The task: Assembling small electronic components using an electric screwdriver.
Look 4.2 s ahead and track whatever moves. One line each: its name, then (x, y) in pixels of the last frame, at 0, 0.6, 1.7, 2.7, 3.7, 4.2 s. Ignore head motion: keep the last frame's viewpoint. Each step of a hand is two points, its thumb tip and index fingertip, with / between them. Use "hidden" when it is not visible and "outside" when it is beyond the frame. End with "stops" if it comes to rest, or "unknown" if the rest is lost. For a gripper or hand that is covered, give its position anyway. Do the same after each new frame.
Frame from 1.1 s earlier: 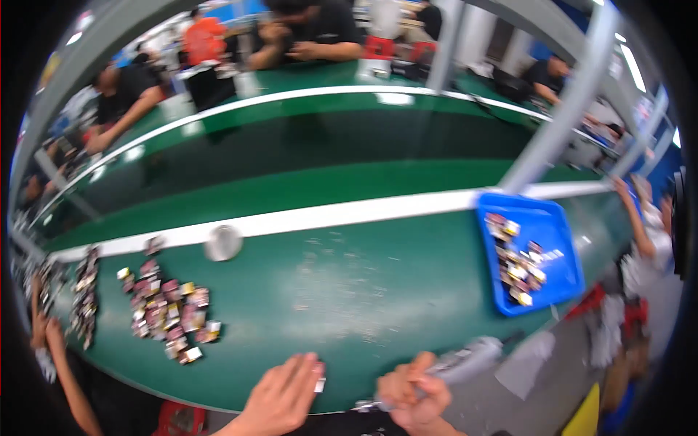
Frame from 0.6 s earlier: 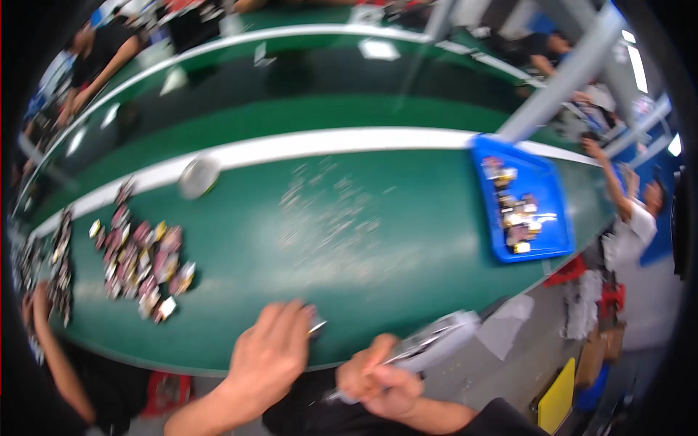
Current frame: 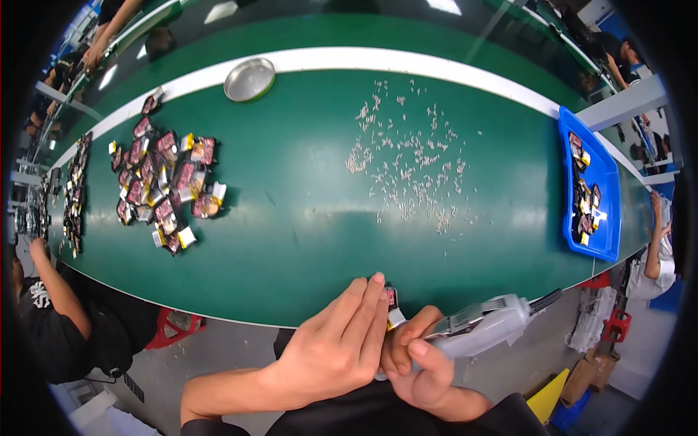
grey electric screwdriver: (458, 335) (524, 288) (531, 296) (528, 286) (554, 284) (565, 221)
left hand: (364, 332)/(377, 298) (371, 332)/(376, 300) (373, 336)/(384, 298) (123, 182)/(110, 154) (529, 251)/(551, 233) (492, 198)/(552, 179)
right hand: (417, 344)/(410, 336) (557, 285)/(535, 282) (425, 304)/(440, 302) (514, 269)/(506, 271) (442, 403)/(433, 372) (453, 381)/(444, 377)

